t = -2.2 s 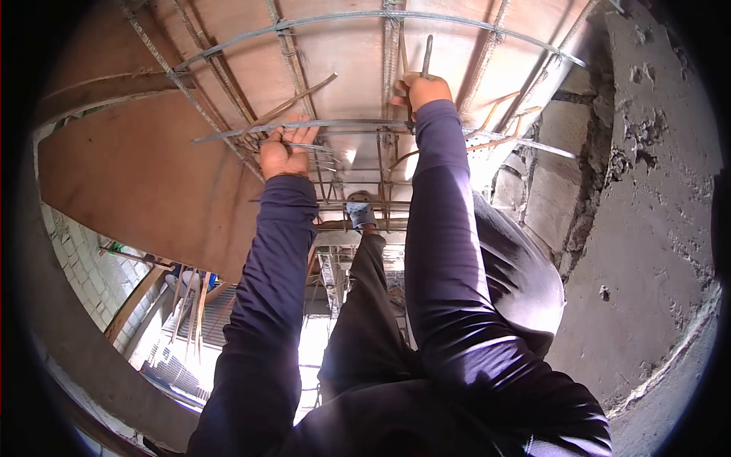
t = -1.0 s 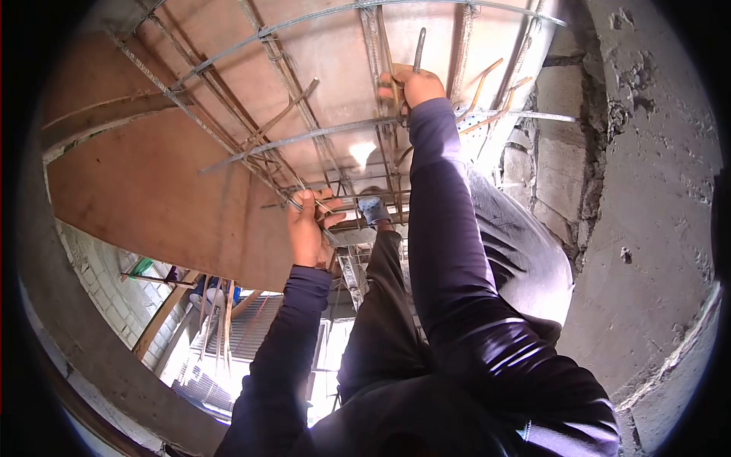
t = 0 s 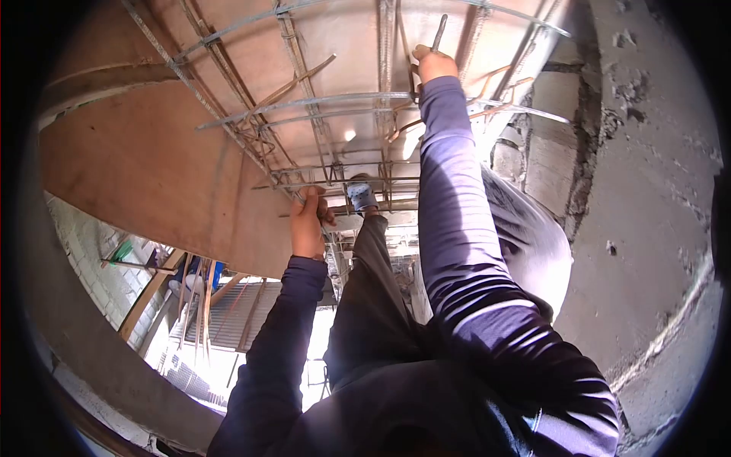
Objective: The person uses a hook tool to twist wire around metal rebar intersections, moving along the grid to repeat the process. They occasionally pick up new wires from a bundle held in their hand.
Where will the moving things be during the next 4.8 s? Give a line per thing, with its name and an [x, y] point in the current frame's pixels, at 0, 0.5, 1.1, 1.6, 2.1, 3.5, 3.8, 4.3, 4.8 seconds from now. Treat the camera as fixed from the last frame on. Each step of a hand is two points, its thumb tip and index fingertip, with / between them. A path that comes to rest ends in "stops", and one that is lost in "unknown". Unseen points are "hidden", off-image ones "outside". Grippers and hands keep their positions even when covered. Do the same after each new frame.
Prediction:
metal hook tool: [436, 43] [652, 271] [563, 349] [557, 359] [558, 346] [441, 76] [447, 86] [451, 98] [450, 100]
bundle of tie wires: [311, 203] [304, 263] [265, 274] [265, 287] [277, 286] [333, 161] [333, 175] [331, 191] [331, 195]
single folded tie wire: hidden hidden hidden hidden hidden [349, 125] [351, 136] [347, 151] [347, 159]
left hand: [312, 190]/[323, 195] [303, 251]/[306, 253] [273, 273]/[275, 273] [275, 283]/[275, 287] [294, 286]/[294, 290] [348, 140]/[353, 147] [349, 156]/[354, 160] [345, 173]/[352, 175] [344, 179]/[352, 184]
right hand: [417, 52]/[415, 55] [619, 289]/[610, 264] [543, 359]/[554, 348] [539, 367]/[548, 358] [541, 354]/[551, 343] [427, 80]/[421, 77] [429, 93]/[428, 90] [434, 103]/[432, 99] [433, 106]/[430, 102]

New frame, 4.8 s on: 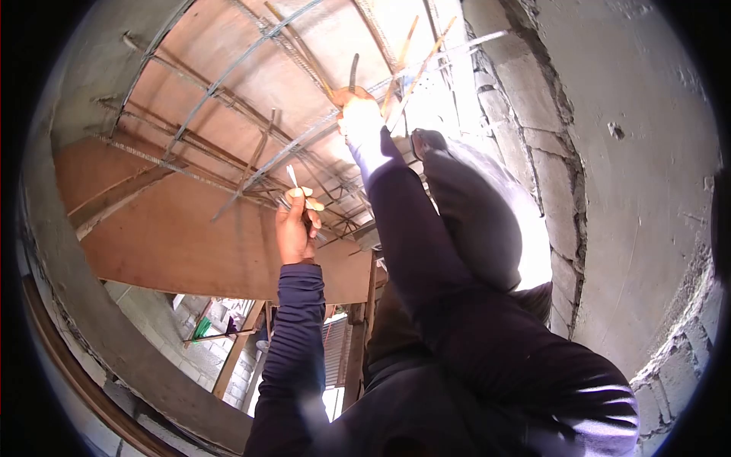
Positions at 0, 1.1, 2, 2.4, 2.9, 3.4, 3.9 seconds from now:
bundle of tie wires: [292, 209] [265, 40] [246, 28] [259, 26] [254, 30] [254, 26] [268, 40]
single folded tie wire: [292, 176] [266, 15] [267, 25] [277, 28] [276, 27] [274, 7] [283, 16]
left hand: [297, 192]/[307, 193] [263, 19]/[272, 22] [264, 22]/[269, 30] [274, 23]/[278, 32] [271, 25]/[275, 34] [267, 12]/[273, 20] [274, 14]/[280, 17]

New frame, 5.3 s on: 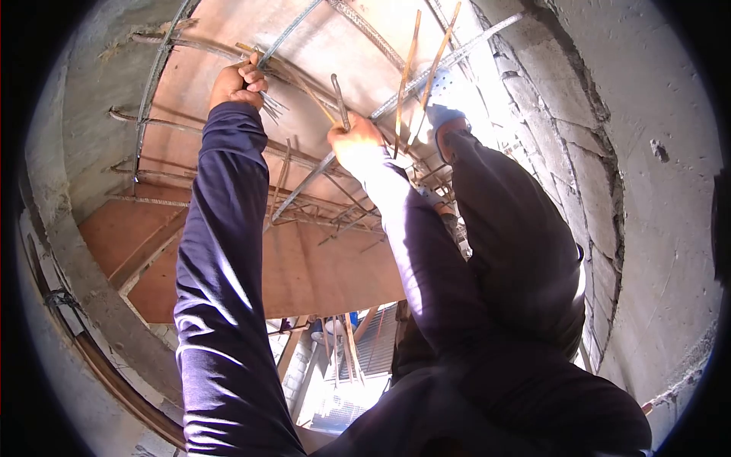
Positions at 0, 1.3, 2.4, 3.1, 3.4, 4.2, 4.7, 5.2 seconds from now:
metal hook tool: [343, 110] [276, 86] [281, 86] [278, 90] [281, 92] [276, 98] [278, 88] [279, 104]
bundle of tie wires: [258, 96] [255, 103] [234, 91] [232, 62] [233, 71] [257, 87] [262, 91] [256, 82]
left hand: [250, 61]/[255, 57] [248, 64]/[254, 60] [242, 57]/[255, 58] [248, 61]/[254, 71] [250, 69]/[254, 80] [268, 81]/[273, 87] [270, 85]/[277, 87] [271, 72]/[287, 84]
right hand: [334, 130]/[338, 131] [275, 89]/[277, 111] [281, 104]/[292, 97] [273, 101]/[277, 115] [283, 94]/[277, 118] [288, 98]/[282, 108] [281, 103]/[293, 93] [288, 122]/[300, 107]

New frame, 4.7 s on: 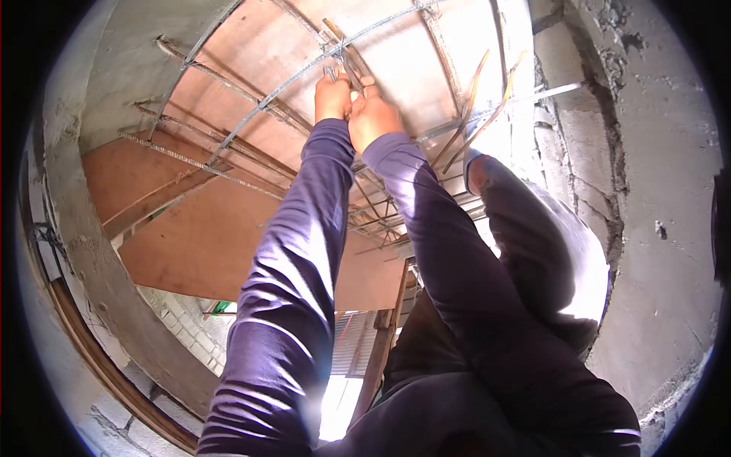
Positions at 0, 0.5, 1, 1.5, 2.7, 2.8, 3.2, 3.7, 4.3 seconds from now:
metal hook tool: [356, 79] [356, 95] [362, 123] [339, 101] [569, 376] [544, 394] [534, 379] [537, 376] [540, 372]
bundle of tie wires: [331, 74] [331, 63] [194, 157] [83, 345] [91, 363] [91, 354] [92, 327] [94, 314] [97, 298]
left hand: [343, 72]/[347, 76] [351, 60]/[362, 77] [81, 113]/[114, 89] [85, 337]/[96, 328] [101, 374]/[97, 349] [99, 362]/[95, 335] [104, 337]/[101, 307] [106, 380]/[113, 363] [111, 314]/[103, 288]
right hand: [358, 95]/[367, 88] [361, 116]/[374, 105] [333, 116]/[352, 121] [341, 103]/[342, 116] [574, 392]/[586, 397] [548, 393]/[557, 398] [545, 386]/[552, 391] [543, 382]/[548, 386] [552, 376]/[557, 382]

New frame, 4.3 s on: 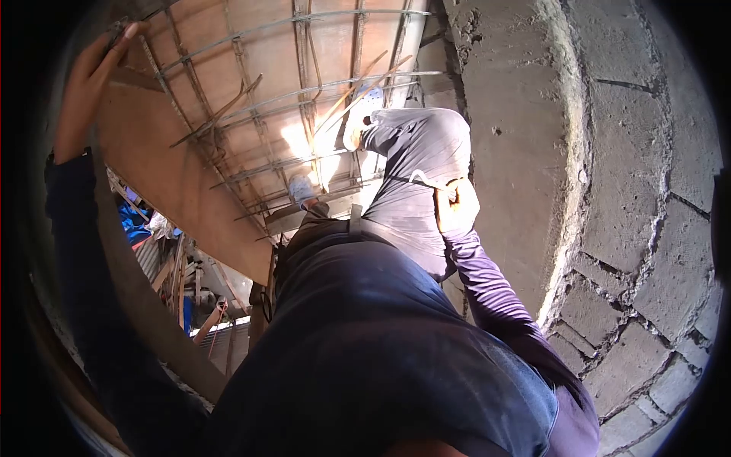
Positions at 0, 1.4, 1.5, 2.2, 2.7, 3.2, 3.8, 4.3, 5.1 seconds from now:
metal hook tool: [434, 185] [433, 181] [434, 181] [430, 182] [385, 55] [356, 62] [342, 18] [334, 29] [316, 21]
left hand: [119, 48]/[120, 37] [124, 46]/[131, 32] [128, 34]/[125, 40] [130, 36]/[126, 53] [131, 34]/[130, 48] [129, 34]/[114, 62] [135, 31]/[120, 59] [128, 51]/[118, 72] [118, 55]/[112, 68]
right hand: [444, 187]/[450, 191] [441, 182]/[447, 187] [439, 182]/[445, 188] [433, 185]/[439, 190] [394, 79]/[392, 92] [373, 69]/[363, 88] [348, 16]/[336, 27] [342, 27]/[333, 35] [319, 25]/[334, 24]

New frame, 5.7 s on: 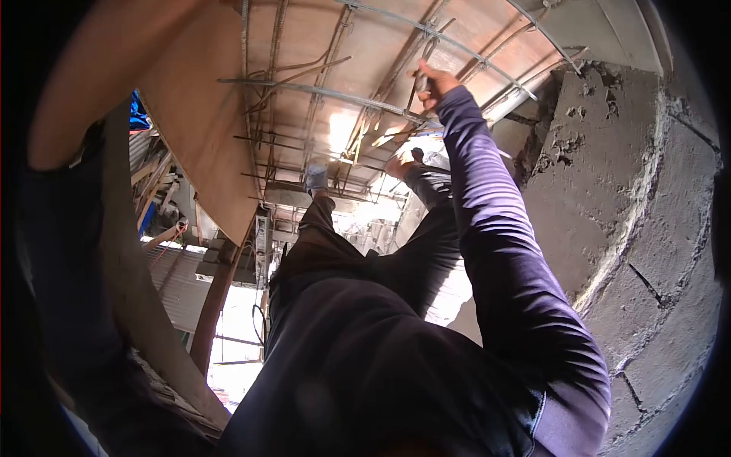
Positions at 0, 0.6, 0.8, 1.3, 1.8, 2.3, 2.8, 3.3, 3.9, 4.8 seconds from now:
metal hook tool: [424, 69] [425, 58] [425, 59] [455, 73] [447, 55] [447, 59] [442, 69] [441, 70] [481, 36] [557, 263]
right hand: [418, 64]/[412, 79] [420, 58]/[417, 60] [419, 66]/[414, 74] [457, 71]/[453, 80] [446, 57]/[457, 69] [447, 65]/[443, 67] [441, 70]/[428, 73] [431, 65]/[436, 74] [453, 42]/[477, 54] [533, 258]/[531, 273]

